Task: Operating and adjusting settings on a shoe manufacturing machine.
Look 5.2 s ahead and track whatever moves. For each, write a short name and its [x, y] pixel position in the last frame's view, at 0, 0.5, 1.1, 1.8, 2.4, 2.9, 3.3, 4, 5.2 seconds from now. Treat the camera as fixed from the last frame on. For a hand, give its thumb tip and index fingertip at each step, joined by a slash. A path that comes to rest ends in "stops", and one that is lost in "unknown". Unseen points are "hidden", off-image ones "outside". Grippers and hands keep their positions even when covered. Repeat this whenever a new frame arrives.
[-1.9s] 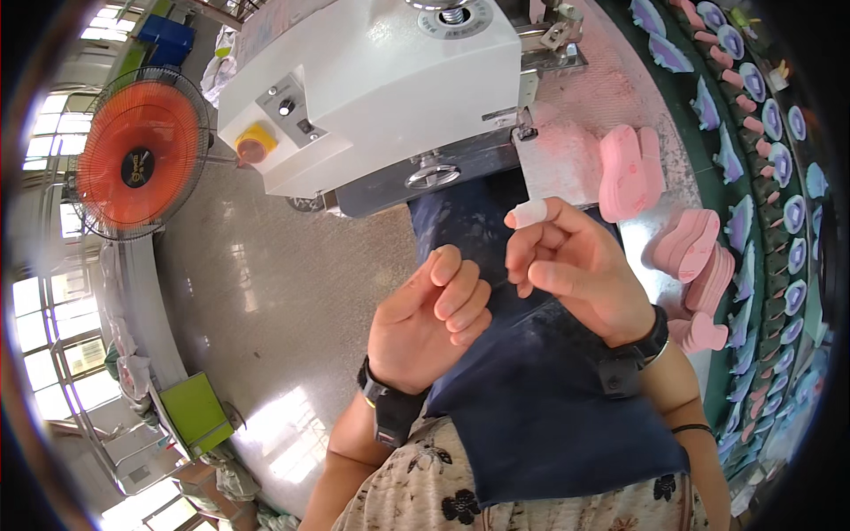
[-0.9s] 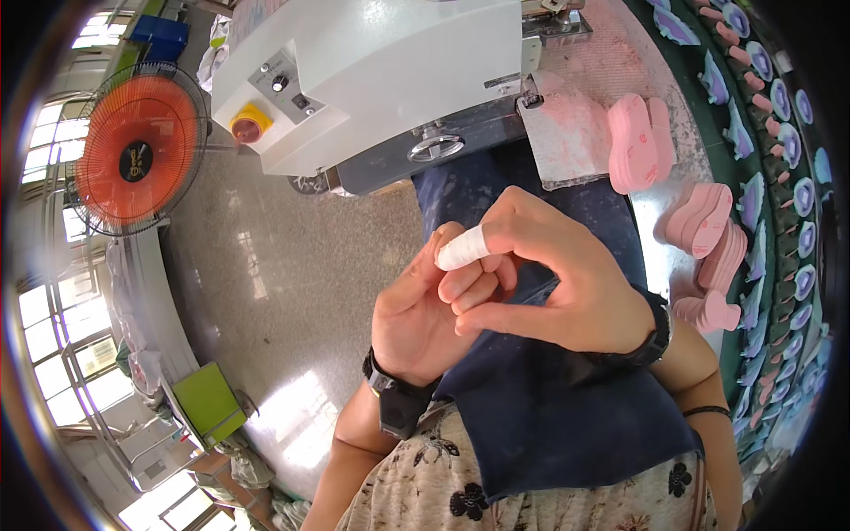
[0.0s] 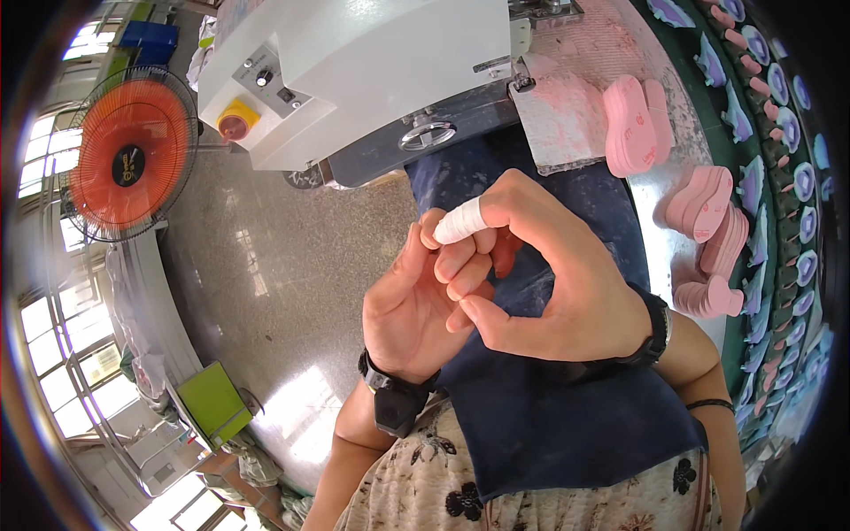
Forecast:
left hand: [402, 225]/[425, 235] [399, 227]/[419, 241] [424, 234]/[468, 215] [442, 231]/[493, 209] [443, 251]/[476, 229] [414, 223]/[466, 204] [401, 226]/[437, 213] [458, 250]/[475, 239] [387, 247]/[401, 299]
right hand: [479, 300]/[448, 237] [483, 302]/[444, 241] [438, 303]/[406, 290] [484, 254]/[466, 229] [466, 292]/[429, 239] [541, 230]/[509, 203] [580, 186]/[561, 153] [500, 255]/[488, 218] [506, 245]/[505, 191]

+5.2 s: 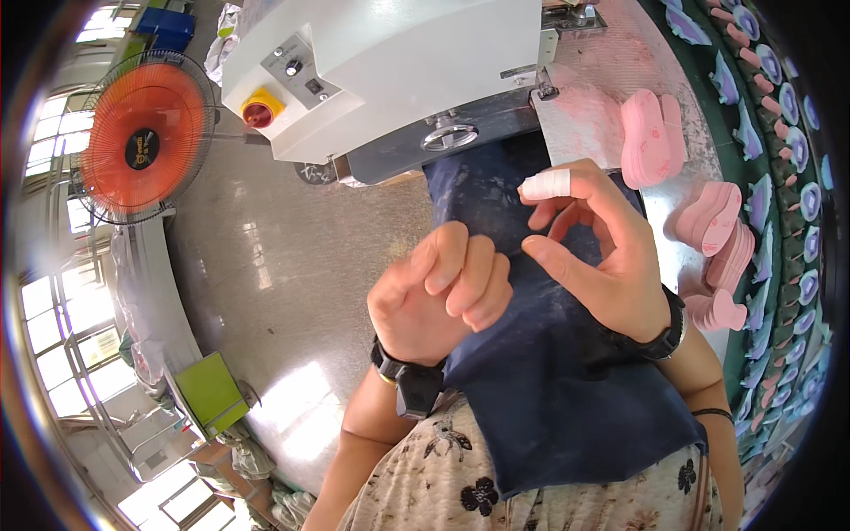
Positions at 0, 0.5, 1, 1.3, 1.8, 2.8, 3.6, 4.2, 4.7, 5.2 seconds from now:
left hand: [421, 239]/[430, 291] [405, 305]/[427, 330] [456, 296]/[456, 312] [448, 306]/[504, 273] [445, 230]/[450, 247] [477, 265]/[446, 257] [457, 273]/[454, 261] [471, 274]/[454, 265] [482, 287]/[469, 278] [438, 253]/[454, 257]
right hand: [532, 244]/[535, 192] [525, 255]/[514, 240] [503, 319]/[494, 301] [466, 327]/[457, 303] [489, 292]/[472, 274] [493, 299]/[502, 220] [506, 285]/[498, 239] [488, 291]/[478, 274] [532, 263]/[541, 203] [540, 257]/[527, 245]

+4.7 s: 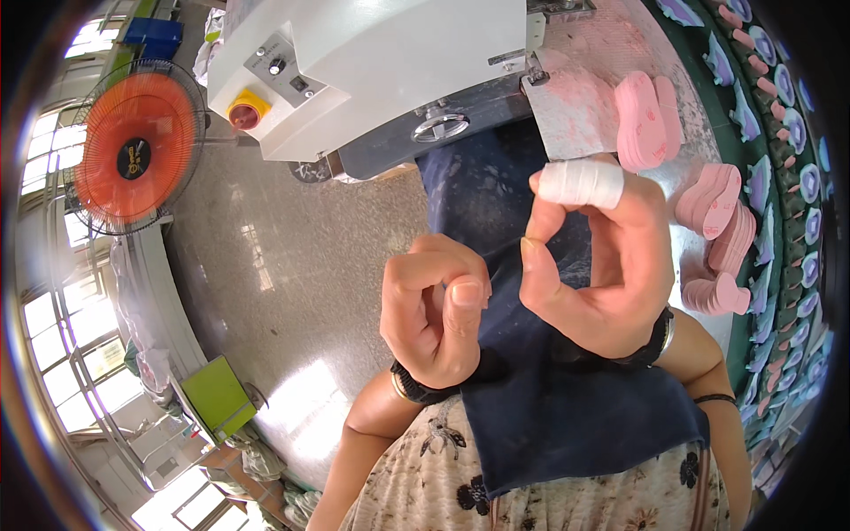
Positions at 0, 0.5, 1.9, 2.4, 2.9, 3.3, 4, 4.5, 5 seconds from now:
left hand: [473, 281]/[461, 271] [426, 246]/[445, 250] [427, 208]/[446, 218] [436, 212]/[448, 218] [432, 207]/[442, 241] [414, 210]/[436, 248] [391, 209]/[405, 261] [416, 220]/[460, 262] [423, 238]/[484, 243]
right hand: [526, 253]/[531, 189] [534, 247]/[518, 235] [465, 223]/[437, 206] [465, 260]/[415, 245] [516, 172]/[494, 122] [543, 188]/[518, 167] [529, 215]/[508, 187] [480, 275]/[458, 212] [485, 277]/[456, 219]

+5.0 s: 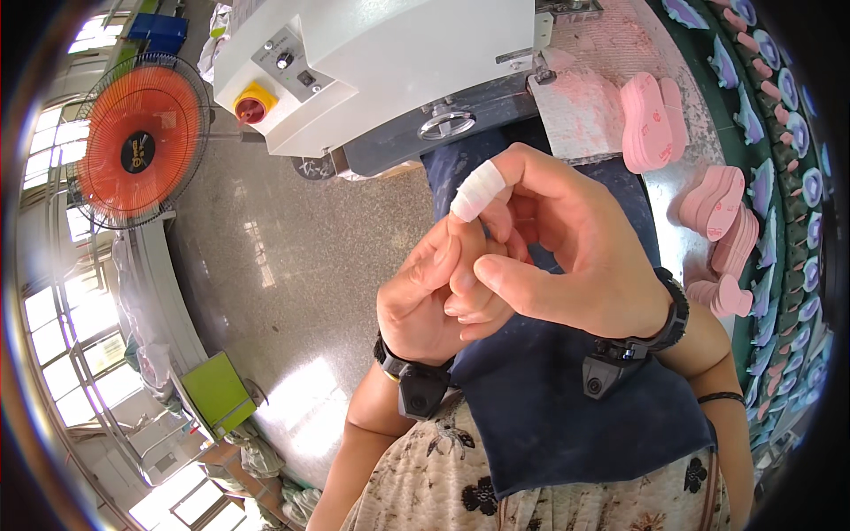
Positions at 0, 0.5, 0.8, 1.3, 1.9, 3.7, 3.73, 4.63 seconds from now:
left hand: [431, 233]/[492, 240] [429, 235]/[464, 273] [428, 220]/[458, 266] [428, 198]/[445, 241] [411, 202]/[424, 240] [309, 245]/[407, 224] [315, 224]/[388, 221] [507, 246]/[489, 201]
right hand: [494, 274]/[465, 215] [501, 271]/[468, 214] [502, 260]/[468, 209] [535, 210]/[515, 179] [517, 265]/[499, 194] [512, 275]/[481, 211] [520, 258]/[490, 197] [622, 230]/[515, 147]

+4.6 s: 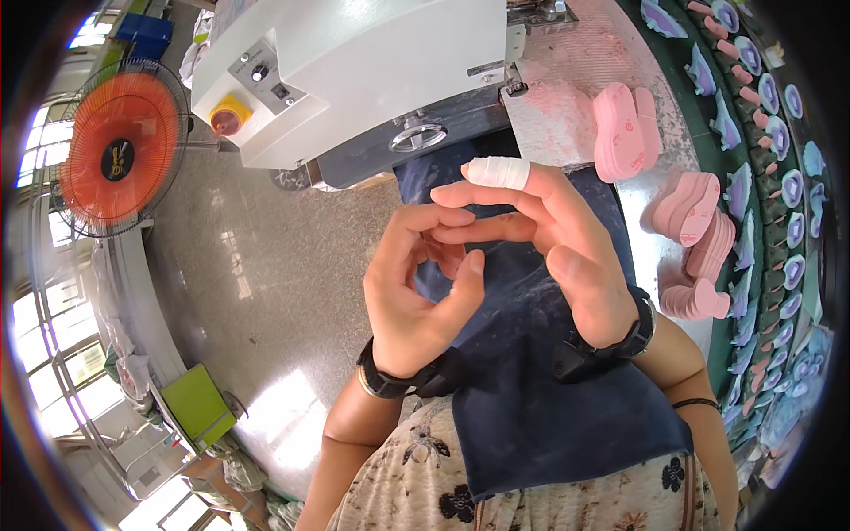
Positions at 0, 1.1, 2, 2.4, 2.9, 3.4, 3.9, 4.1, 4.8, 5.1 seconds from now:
left hand: [474, 258]/[455, 214] [472, 263]/[454, 216] [434, 235]/[438, 229] [443, 218]/[442, 199] [532, 184]/[539, 172] [513, 146]/[528, 153] [531, 215]/[544, 193] [567, 212]/[574, 195] [608, 219]/[617, 221] [615, 242]/[627, 230]
right hand: [584, 244]/[480, 162] [550, 319]/[492, 170] [492, 316]/[460, 192] [468, 283]/[432, 204] [573, 154]/[539, 152] [555, 234]/[531, 179] [617, 233]/[596, 233] [628, 233]/[604, 231] [646, 248]/[633, 246] [644, 258]/[635, 255]

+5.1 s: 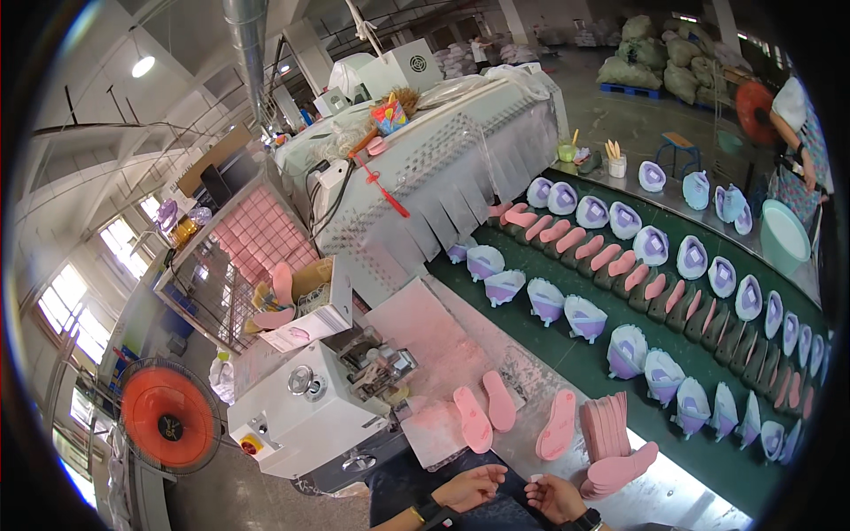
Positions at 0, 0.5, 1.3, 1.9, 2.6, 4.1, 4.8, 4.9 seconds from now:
left hand: [493, 485]/[504, 472] [515, 476]/[527, 473] [524, 483]/[533, 485] [520, 483]/[532, 484] [520, 482]/[532, 484] [523, 486]/[533, 486] outside outside
right hand: [541, 478]/[532, 480] [548, 475]/[537, 477] [554, 497]/[545, 501] [561, 486]/[552, 489] [551, 479]/[542, 481] [759, 332]/[756, 323] [639, 424]/[623, 419] [625, 442]/[611, 435]

